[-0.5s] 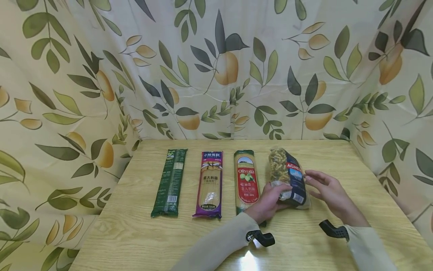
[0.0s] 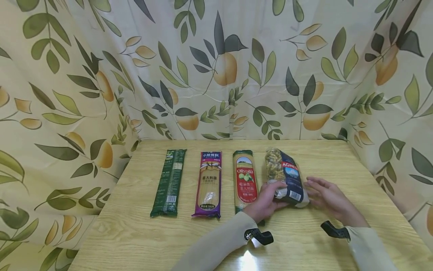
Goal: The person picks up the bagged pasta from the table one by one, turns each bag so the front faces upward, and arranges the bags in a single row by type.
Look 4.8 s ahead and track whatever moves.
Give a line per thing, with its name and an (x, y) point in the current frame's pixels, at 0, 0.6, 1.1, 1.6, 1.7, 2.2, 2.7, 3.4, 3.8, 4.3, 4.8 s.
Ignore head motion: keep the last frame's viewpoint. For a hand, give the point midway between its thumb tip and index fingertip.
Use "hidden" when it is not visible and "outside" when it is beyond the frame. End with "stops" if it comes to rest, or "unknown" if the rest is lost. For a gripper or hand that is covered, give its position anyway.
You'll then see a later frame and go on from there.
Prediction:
left hand: (293, 182) (290, 179) (289, 181) (290, 182) (289, 181) (288, 181) (287, 180) (290, 181) (290, 182) (290, 181) (282, 175)

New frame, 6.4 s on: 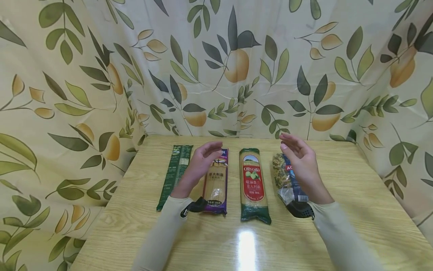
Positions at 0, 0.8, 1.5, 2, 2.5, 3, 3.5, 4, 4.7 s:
left hand: (229, 148) (197, 146) (177, 152) (172, 162) (172, 172) (176, 174) stops
right hand: (288, 139) (248, 141) (221, 153) (211, 163) (201, 174) (194, 179) stops

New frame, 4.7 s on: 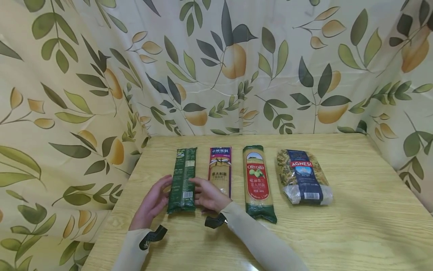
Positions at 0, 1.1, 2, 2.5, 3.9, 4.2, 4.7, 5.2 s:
left hand: (178, 176) (185, 181) (191, 181) (190, 181) (185, 183) (185, 184) (183, 185) (181, 186)
right hand: (196, 180) (195, 180) (195, 180) (190, 182) (178, 185) (180, 183) (184, 181) (187, 182)

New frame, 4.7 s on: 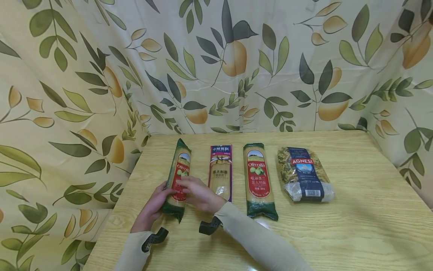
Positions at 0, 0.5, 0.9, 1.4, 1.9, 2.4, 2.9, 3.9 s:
right hand: (185, 180) (188, 181) (195, 180) (188, 182) (189, 181) (190, 180) stops

